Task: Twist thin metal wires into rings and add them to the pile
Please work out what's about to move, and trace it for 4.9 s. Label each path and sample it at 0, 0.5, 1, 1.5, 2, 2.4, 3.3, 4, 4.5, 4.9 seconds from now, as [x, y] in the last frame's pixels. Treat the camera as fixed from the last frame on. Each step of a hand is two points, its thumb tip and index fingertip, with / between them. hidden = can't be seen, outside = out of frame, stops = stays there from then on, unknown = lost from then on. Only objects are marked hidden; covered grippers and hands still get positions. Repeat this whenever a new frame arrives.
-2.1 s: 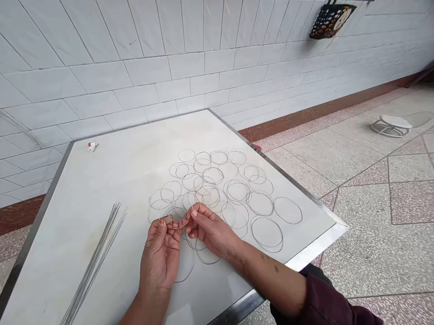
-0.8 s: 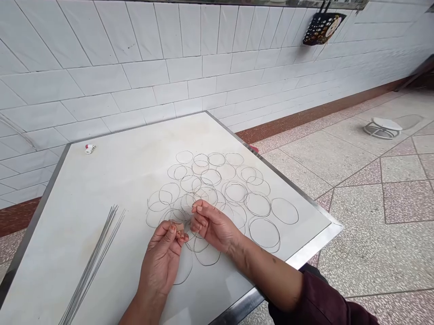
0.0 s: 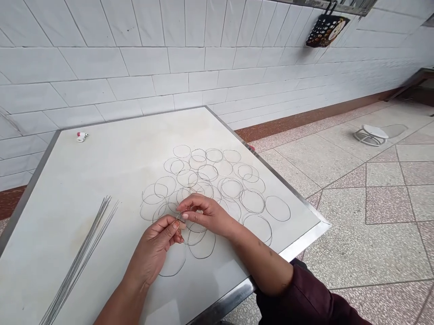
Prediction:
left hand: [178, 220]/[180, 230] [175, 217]/[180, 222] [179, 219]/[181, 219] [176, 217]/[176, 218] [175, 217]/[176, 218] [176, 218]/[176, 219] [175, 216]/[174, 210] [177, 223]/[174, 211] [179, 222]/[176, 207] [177, 221]/[178, 207]
right hand: [182, 216]/[177, 211] [184, 210]/[186, 212] [185, 204]/[182, 215] [186, 218]/[181, 214] [184, 218]/[181, 212] [186, 214]/[182, 216] [188, 215]/[182, 219] [188, 214]/[184, 217] [188, 215]/[187, 218] [184, 218]/[182, 221]

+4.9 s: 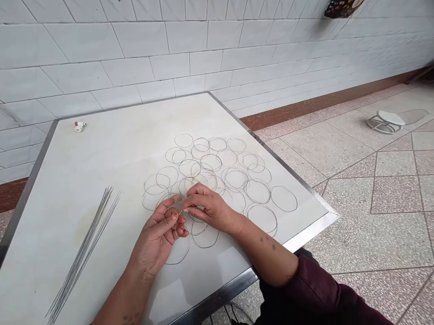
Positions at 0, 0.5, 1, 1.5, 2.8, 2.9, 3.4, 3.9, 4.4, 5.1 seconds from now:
thin metal wire loop: [183, 218] [183, 220] [184, 220] [183, 219] [181, 215] [181, 215] [185, 219] [184, 218] [184, 216] [183, 209]
left hand: [179, 212]/[180, 198] [185, 219]/[185, 200] [184, 218]/[183, 199] [184, 217]/[180, 196] [183, 216]/[176, 195] [185, 217]/[178, 196] [187, 219]/[182, 196] [187, 219]/[181, 196] [187, 218]/[179, 195] [173, 214]/[162, 195]
right hand: [186, 209]/[183, 212] [186, 219]/[184, 219] [186, 216]/[185, 220] [185, 216]/[183, 215] [184, 213]/[180, 213] [185, 214]/[181, 215] [186, 214]/[184, 213] [187, 213]/[183, 214] [187, 209]/[183, 210] [194, 196]/[192, 196]

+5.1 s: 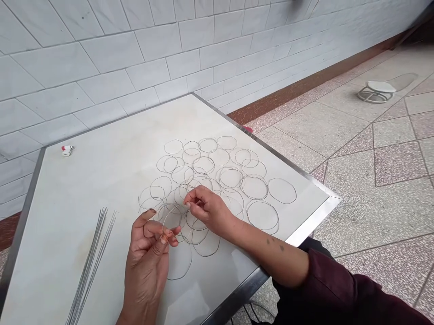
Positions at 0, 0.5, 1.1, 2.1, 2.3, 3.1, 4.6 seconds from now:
left hand: [166, 231]/[153, 213] [163, 227]/[149, 206] [169, 225]/[157, 208] [158, 224]/[143, 212] [164, 222]/[155, 210] [168, 221]/[165, 216] [179, 228]/[170, 208]
right hand: [188, 206]/[186, 206] [188, 198]/[188, 207] [194, 194]/[178, 201] [178, 215]/[178, 215] [183, 205]/[181, 205] [186, 206]/[185, 205] [186, 227]/[181, 235]

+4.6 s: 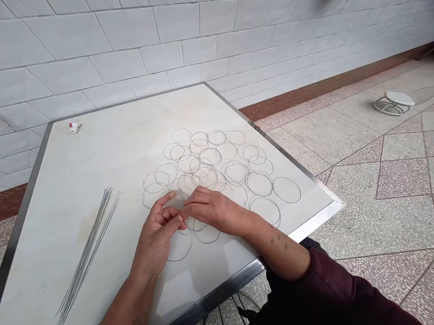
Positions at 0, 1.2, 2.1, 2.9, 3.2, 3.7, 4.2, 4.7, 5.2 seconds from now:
right hand: [190, 212]/[184, 219] [187, 213]/[184, 213] [192, 203]/[187, 207] [193, 199]/[188, 202] [193, 199]/[188, 202] [196, 195]/[190, 198] [189, 205]/[184, 206] [188, 209]/[186, 210] [187, 208]/[184, 212]

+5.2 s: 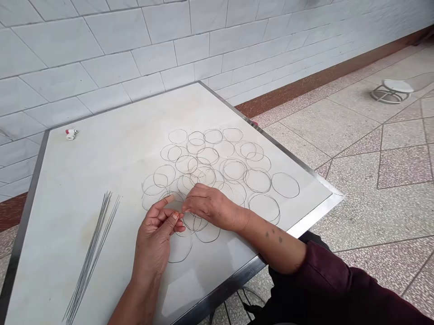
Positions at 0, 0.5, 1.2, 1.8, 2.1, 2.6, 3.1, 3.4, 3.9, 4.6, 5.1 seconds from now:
thin metal wire loop: [182, 214] [182, 216] [181, 222] [180, 228] [181, 228] [178, 230] [179, 222] [180, 216] [184, 218] [187, 218] [188, 220]
left hand: [179, 211]/[173, 197] [180, 212]/[175, 196] [161, 202]/[178, 195] [168, 204]/[188, 196] [168, 205]/[186, 194] [167, 208]/[176, 193] [175, 212]/[177, 194] [179, 211]/[176, 198] [185, 214]/[185, 205] [188, 216]/[191, 222] [188, 223]/[190, 225]
right hand: [186, 209]/[183, 213] [184, 214]/[183, 214] [185, 211]/[184, 212] [189, 210]/[184, 211] [185, 204]/[184, 207] [182, 215]/[182, 212] [182, 209]/[180, 210] [182, 212]/[181, 213] [184, 218]/[184, 212] [189, 214]/[188, 218] [189, 214]/[186, 218]

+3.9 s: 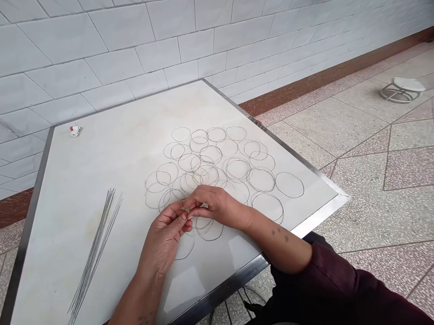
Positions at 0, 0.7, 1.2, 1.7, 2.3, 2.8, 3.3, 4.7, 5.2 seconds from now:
thin metal wire loop: [187, 216] [190, 216] [191, 218] [193, 217] [181, 205] [179, 204] [180, 206] [177, 201] [179, 202]
left hand: [188, 212]/[188, 203] [191, 214]/[194, 220] [191, 221]/[193, 223] [190, 222]/[193, 221] [170, 214]/[168, 213] [171, 218]/[165, 213] [172, 217]/[166, 214] [167, 212]/[161, 209] [169, 212]/[163, 208]
right hand: [187, 216]/[187, 210] [192, 212]/[191, 216] [192, 212]/[189, 216] [192, 209]/[190, 214] [190, 194]/[190, 204] [188, 199]/[185, 204] [187, 197]/[185, 202] [193, 189]/[190, 195] [194, 189]/[192, 196]

